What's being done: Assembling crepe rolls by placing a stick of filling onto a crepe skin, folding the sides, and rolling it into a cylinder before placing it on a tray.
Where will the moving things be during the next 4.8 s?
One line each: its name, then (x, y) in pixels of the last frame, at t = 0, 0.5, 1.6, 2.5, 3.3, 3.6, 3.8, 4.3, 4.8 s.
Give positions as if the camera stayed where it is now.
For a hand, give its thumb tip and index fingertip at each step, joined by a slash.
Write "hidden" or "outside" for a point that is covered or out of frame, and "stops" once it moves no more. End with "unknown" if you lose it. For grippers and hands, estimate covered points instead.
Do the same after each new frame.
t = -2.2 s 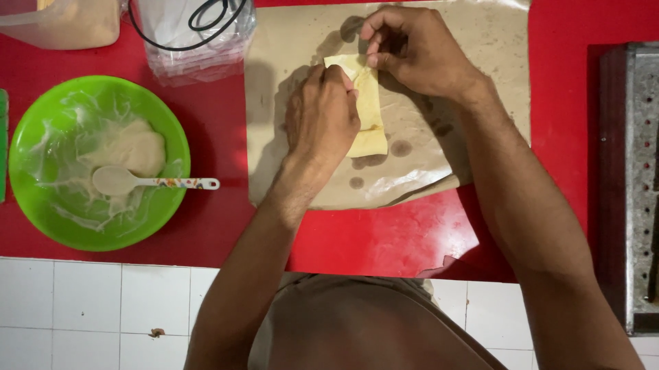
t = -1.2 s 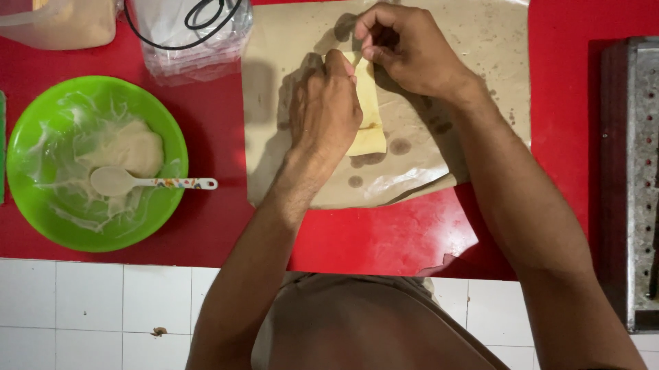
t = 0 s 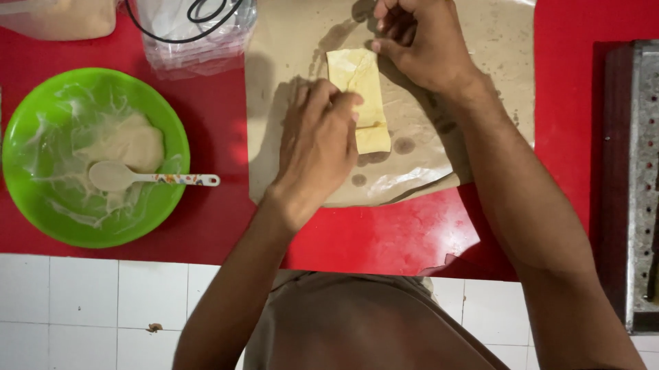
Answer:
pale yellow filled crepe roll: (362, 103) (357, 104) (359, 119) (360, 106) stops
left hand: (348, 117)/(354, 108) (336, 159)/(338, 139) (339, 144)/(343, 129) (338, 105)/(330, 100) (355, 129)/(346, 93) (351, 134)/(351, 102) (351, 135)/(351, 103) (335, 132)/(328, 96) (335, 95)/(339, 90)
right hand: (371, 44)/(378, 25) (393, 58)/(396, 28) (381, 141)/(379, 126) (382, 105)/(391, 101) (376, 128)/(381, 92) (374, 134)/(376, 104) (371, 133)/(376, 103) (382, 132)/(389, 98) (394, 102)/(394, 91)

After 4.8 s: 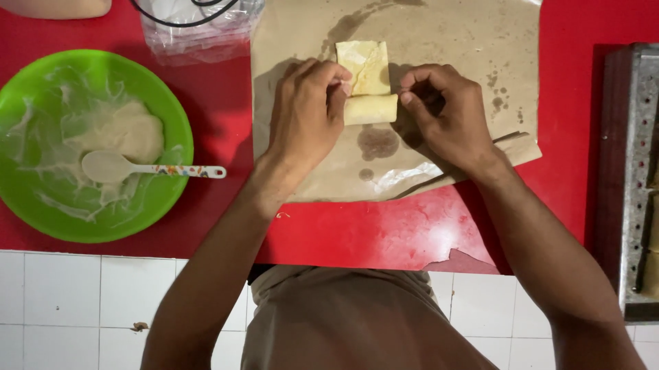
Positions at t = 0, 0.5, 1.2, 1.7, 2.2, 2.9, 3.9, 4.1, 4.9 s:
pale yellow filled crepe roll: (369, 103) (369, 102) (369, 89) (370, 79) (368, 73) stops
left hand: (343, 88)/(348, 83) (343, 124)/(357, 100) (344, 97)/(344, 85) (344, 72)/(343, 64) (339, 65)/(338, 68) (348, 95)/(334, 69) (347, 78)/(340, 55) (347, 75)/(343, 57) (344, 92)/(341, 64)
right hand: (403, 97)/(403, 86) (383, 117)/(388, 95) (390, 107)/(396, 78) (391, 84)/(397, 64) (388, 71)/(391, 67) (383, 90)/(407, 68) (387, 77)/(403, 60) (389, 76)/(401, 64) (384, 86)/(393, 61)

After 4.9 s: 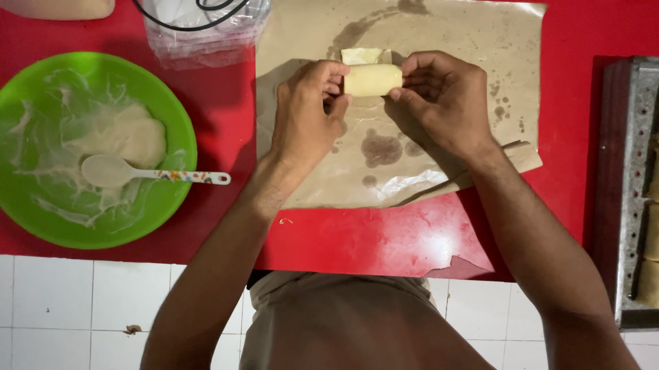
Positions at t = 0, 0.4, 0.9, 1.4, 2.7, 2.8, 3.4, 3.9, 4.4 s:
pale yellow filled crepe roll: (372, 78) (371, 74) (370, 55) (370, 46) (368, 40) (369, 40) (376, 28) outside (346, 50)
left hand: (348, 99)/(346, 72) (347, 93)/(349, 62) (344, 56)/(337, 40) (353, 50)/(345, 34) (348, 32)/(342, 22) (346, 31)/(343, 18) (361, 48)/(360, 3) (394, 11)/outside (331, 42)/(328, 5)
right hand: (388, 95)/(399, 70) (389, 87)/(392, 66) (390, 57)/(393, 51) (390, 40)/(390, 37) (386, 39)/(391, 35) (387, 38)/(394, 33) (385, 47)/(391, 14) (425, 25)/(392, 4) (381, 85)/(359, 75)

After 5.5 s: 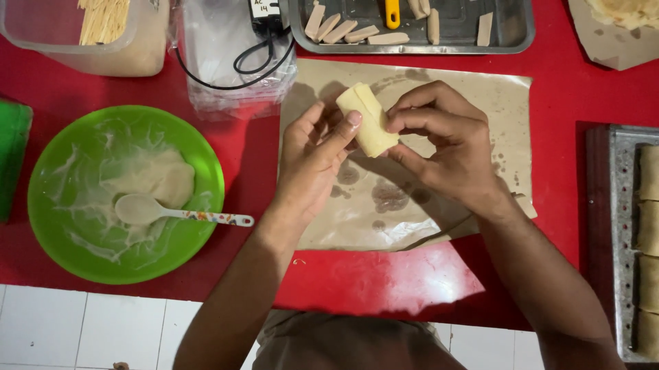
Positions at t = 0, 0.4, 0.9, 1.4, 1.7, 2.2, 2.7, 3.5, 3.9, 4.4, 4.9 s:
pale yellow filled crepe roll: (368, 120) (356, 119) (378, 136) (386, 147) (388, 147) (386, 137) (389, 137) (407, 138) (634, 141) (632, 177) (635, 174)
left hand: (355, 117)/(353, 97) (351, 118)/(346, 98) (384, 145)/(374, 105) (393, 154)/(387, 117) (381, 153)/(390, 135) (393, 152)/(409, 156) (402, 160)/(407, 167) (425, 200)/(406, 180) (423, 205)/(415, 201) (429, 207)/(427, 207) (434, 215)/(427, 209)
right hand: (382, 150)/(385, 123) (370, 155)/(381, 143) (390, 141)/(403, 121) (397, 148)/(404, 125) (400, 159)/(393, 123) (393, 133)/(390, 118) (390, 135)/(393, 112) (413, 158)/(413, 113) (627, 163)/(658, 119) (629, 183)/(655, 166) (642, 182)/outside

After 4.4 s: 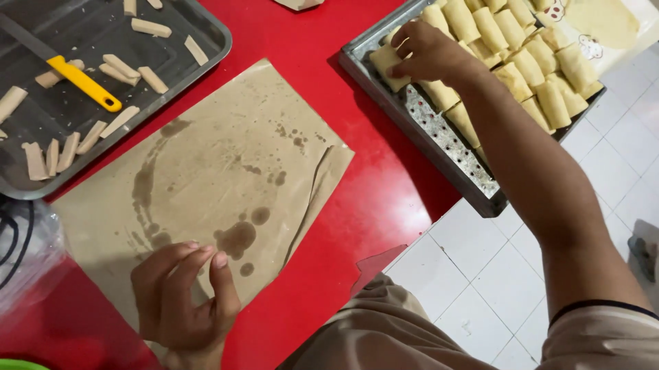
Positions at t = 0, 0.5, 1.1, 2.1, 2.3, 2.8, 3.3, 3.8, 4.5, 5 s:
pale yellow filled crepe roll: (390, 67) (392, 63) (394, 64) (396, 60) (397, 64) (394, 62) (395, 60) (392, 47) hidden hidden
left hand: (210, 248)/(207, 251) (222, 249)/(216, 248) (221, 247)/(218, 247) (387, 52)/(379, 53) (381, 50)/(381, 51) (372, 42)/(376, 42) (382, 46)/(379, 40) (394, 75)/(390, 79) (404, 73)/(395, 67) (399, 78)/(398, 68)
right hand: (391, 73)/(396, 48) (400, 64)/(399, 42) (411, 80)/(411, 62) (417, 70)/(407, 61) (409, 68)/(408, 64) (409, 65)/(403, 64) (404, 69)/(410, 71) (408, 61)/(417, 71) (432, 57)/(431, 61) (430, 60)/(432, 67)

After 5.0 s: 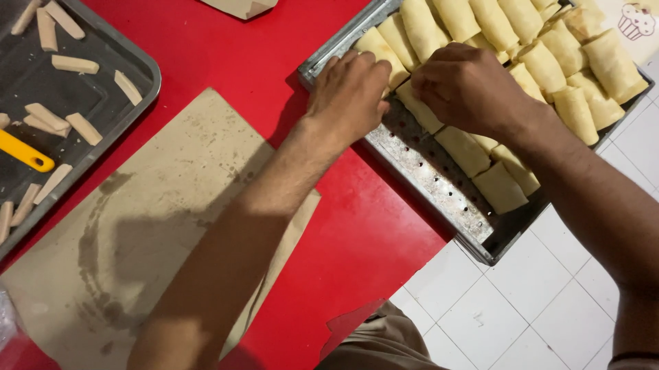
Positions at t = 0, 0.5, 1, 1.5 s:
left hand: (379, 96)/(378, 84) (346, 65)/(354, 65) (350, 61)/(354, 61) (341, 55)/(351, 47)
right hand: (412, 81)/(415, 90) (380, 87)/(381, 90) (386, 91)/(381, 92) (386, 81)/(391, 92)

